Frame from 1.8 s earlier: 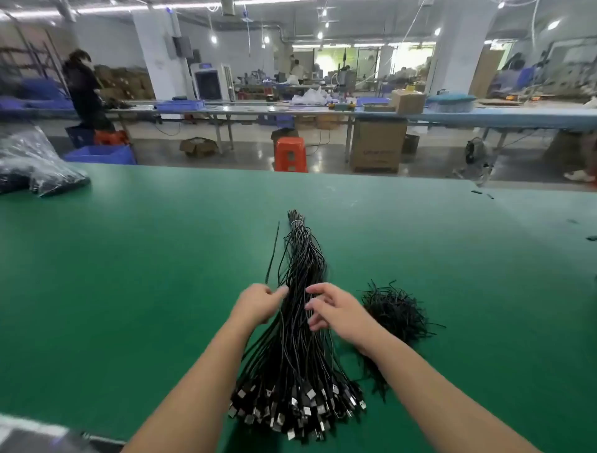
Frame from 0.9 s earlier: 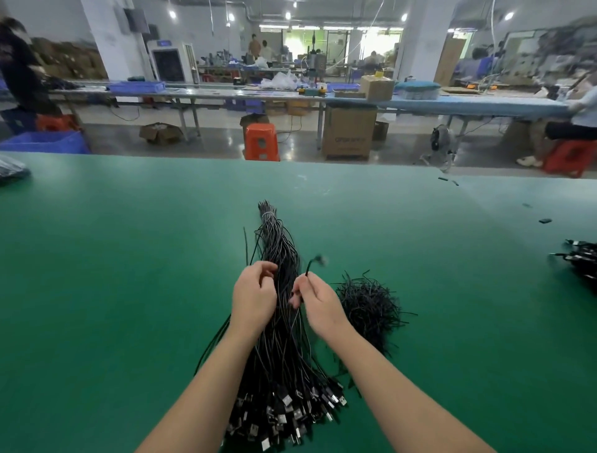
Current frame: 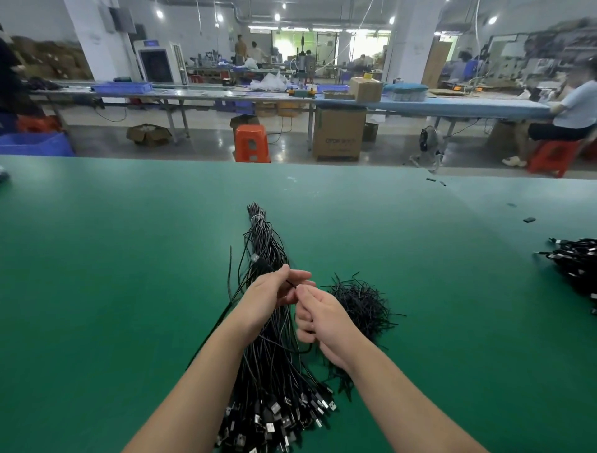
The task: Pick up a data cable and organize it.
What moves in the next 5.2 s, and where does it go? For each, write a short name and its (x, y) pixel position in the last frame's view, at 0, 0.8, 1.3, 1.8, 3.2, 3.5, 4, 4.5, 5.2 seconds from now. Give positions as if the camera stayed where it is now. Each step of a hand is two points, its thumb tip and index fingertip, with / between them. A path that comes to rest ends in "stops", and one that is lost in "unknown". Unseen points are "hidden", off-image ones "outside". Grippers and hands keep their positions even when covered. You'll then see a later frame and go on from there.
black USB data cable: (293, 290) (304, 312) (281, 309) (288, 305) (325, 306) (342, 306) (337, 311) (365, 301) (375, 296)
left hand: (285, 266)/(310, 277) (291, 311)/(294, 332) (261, 263)/(277, 265) (285, 298)/(296, 307) (334, 285)/(350, 301) (338, 303)/(341, 320) (347, 310)/(339, 317) (304, 299)/(305, 293) (297, 307)/(291, 308)
right hand: (297, 286)/(292, 306) (307, 288)/(311, 309) (293, 308)/(303, 332) (298, 309)/(298, 329) (314, 330)/(315, 293) (338, 320)/(338, 307) (337, 323)/(331, 323) (365, 309)/(362, 326) (375, 305)/(369, 317)

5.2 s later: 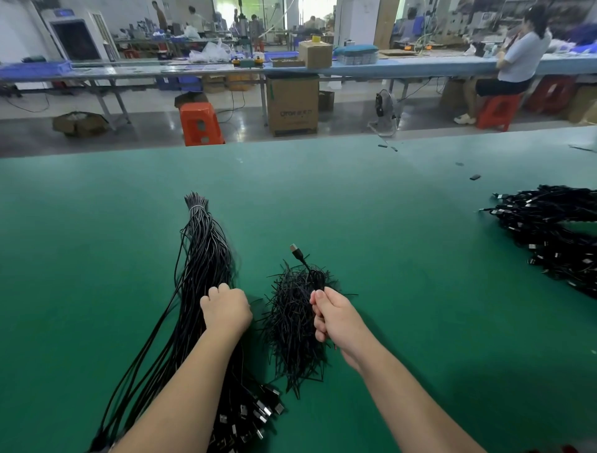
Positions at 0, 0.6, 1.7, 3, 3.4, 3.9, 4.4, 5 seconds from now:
black USB data cable: (315, 284) (291, 291) (295, 297) (303, 304) (298, 305) (304, 307) (295, 298) (316, 309)
black twist tie: hidden (283, 292) (294, 303) (297, 299) (298, 304) (304, 305) (288, 293) (305, 296)
left hand: (242, 304)/(236, 306) (288, 287)/(291, 297) (295, 306)/(282, 296) (293, 289)/(299, 292) (298, 301)/(300, 305) (300, 301)/(304, 306) (281, 286)/(281, 292) (294, 305)/(299, 306)
right hand: (316, 294)/(310, 308) (297, 299)/(287, 302) (300, 303)/(301, 317) (297, 305)/(293, 314) (300, 310)/(299, 313) (306, 313)/(306, 314) (330, 271)/(307, 286) (306, 290)/(306, 291)

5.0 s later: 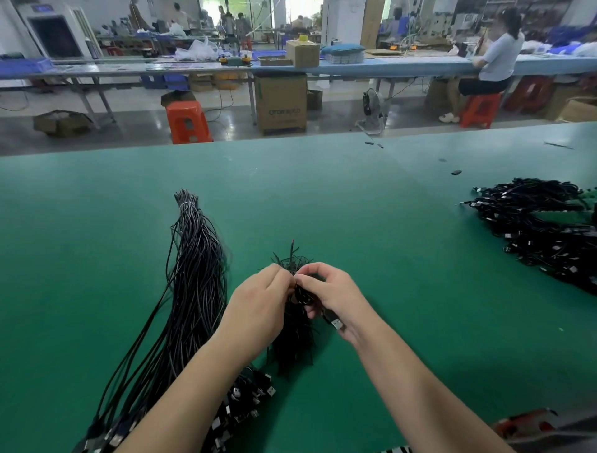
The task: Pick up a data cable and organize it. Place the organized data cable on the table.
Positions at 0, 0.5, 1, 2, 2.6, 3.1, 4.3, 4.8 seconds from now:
black USB data cable: (304, 294) (296, 272) (294, 273) (294, 276) (292, 290) (338, 275) (358, 269) (358, 269)
black twist tie: (294, 283) (292, 277) (291, 277) (293, 281) (292, 286) (338, 277) (358, 269) (358, 269)
left hand: (283, 292)/(288, 292) (278, 278)/(281, 281) (284, 276)/(285, 291) (279, 282)/(282, 286) (279, 287)/(285, 283) (243, 289)/(240, 283) (209, 302)/(194, 293) (138, 335)/(139, 336)
right hand: (294, 277)/(294, 278) (292, 278)/(292, 293) (298, 275)/(294, 275) (294, 280)/(297, 299) (289, 284)/(278, 298) (330, 277)/(339, 284) (293, 270)/(288, 273) (211, 369)/(207, 346)

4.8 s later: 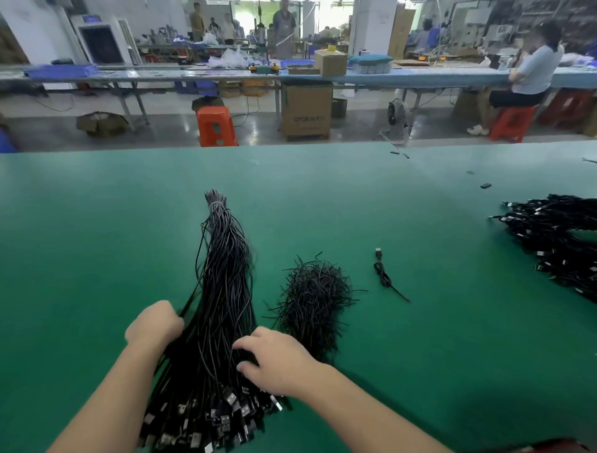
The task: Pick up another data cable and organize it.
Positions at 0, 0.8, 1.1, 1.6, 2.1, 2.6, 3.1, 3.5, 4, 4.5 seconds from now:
black USB data cable: hidden hidden (190, 301) (242, 305) (285, 271) (329, 282) (294, 287) (258, 272) (284, 301) (293, 293)
left hand: (170, 323)/(170, 325) (177, 332)/(167, 340) (193, 294)/(199, 290) (243, 281)/(257, 271) (257, 285)/(257, 285) (310, 325)/(305, 333) (301, 268)/(315, 273) (194, 215)/(225, 214) (245, 229)/(274, 240) (273, 248)/(299, 251)
right hand: (238, 360)/(234, 339) (240, 351)/(238, 338) (238, 335)/(229, 311) (253, 331)/(229, 316) (314, 254)/(296, 257) (335, 249)/(317, 253) (289, 281)/(284, 293) (297, 304)/(291, 329) (283, 297)/(269, 312) (282, 279)/(283, 304)

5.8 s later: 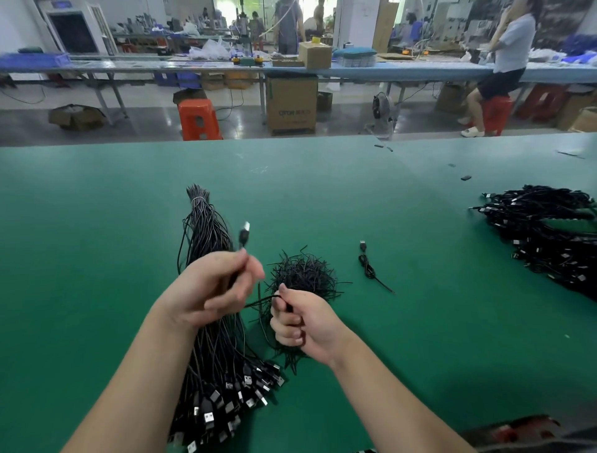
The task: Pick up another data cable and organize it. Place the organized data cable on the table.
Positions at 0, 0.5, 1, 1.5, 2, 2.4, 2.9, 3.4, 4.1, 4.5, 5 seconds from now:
black USB data cable: (254, 299) (263, 293) (234, 277) (253, 296) (241, 266) (262, 273) (286, 273) (280, 276) (356, 274) (359, 273) (354, 273)
left hand: (249, 254)/(267, 274) (262, 290)/(261, 309) (210, 224)/(225, 224) (258, 298)/(263, 317) (229, 232)/(249, 232) (267, 249)/(285, 258) (278, 255)/(267, 277) (285, 266)/(279, 279) (335, 349)/(334, 346) (324, 346)/(332, 345) (318, 350)/(315, 348)
right hand: (274, 286)/(277, 308) (269, 290)/(266, 309) (264, 289)/(262, 304) (266, 275)/(264, 292) (263, 290)/(256, 307) (256, 297)/(265, 281) (280, 280)/(278, 270) (281, 282)/(283, 298) (358, 277)/(350, 290) (363, 275)/(354, 289) (356, 275)/(348, 288)

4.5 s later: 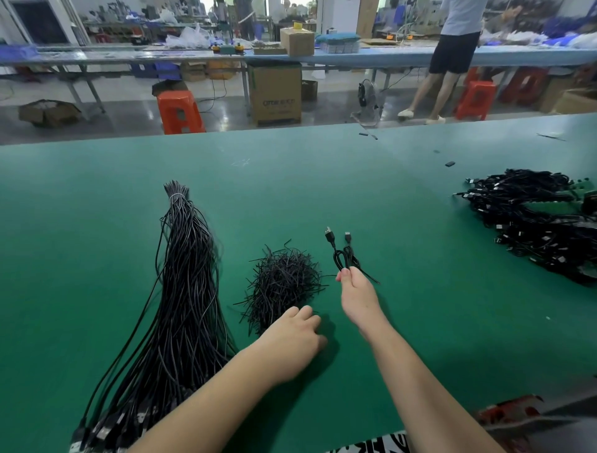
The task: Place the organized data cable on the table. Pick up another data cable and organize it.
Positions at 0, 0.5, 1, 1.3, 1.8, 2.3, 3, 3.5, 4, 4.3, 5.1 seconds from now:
black USB data cable: (342, 266) (337, 266) (323, 263) (289, 279) (296, 279) (300, 297) (287, 285) (289, 286) (283, 288) (282, 289) (277, 266)
black twist tie: hidden hidden (274, 278) (280, 280) (294, 284) (298, 288) (289, 284) (290, 283) (284, 286) (282, 286) (275, 267)
left hand: (308, 342)/(316, 341) (302, 347)/(299, 345) (274, 279)/(276, 274) (283, 273)/(285, 280) (288, 287)/(295, 290) (284, 288)/(289, 289) (285, 277)/(284, 283) (286, 280)/(291, 279) (276, 281)/(283, 281) (276, 280)/(281, 281) (272, 268)/(270, 271)
right hand: (346, 268)/(337, 282) (339, 267)/(331, 281) (320, 267)/(314, 283) (293, 284)/(290, 294) (299, 276)/(291, 291) (296, 289)/(302, 301) (286, 291)/(292, 304) (288, 290)/(295, 300) (284, 291)/(289, 295) (283, 292)/(286, 293) (275, 267)/(276, 262)

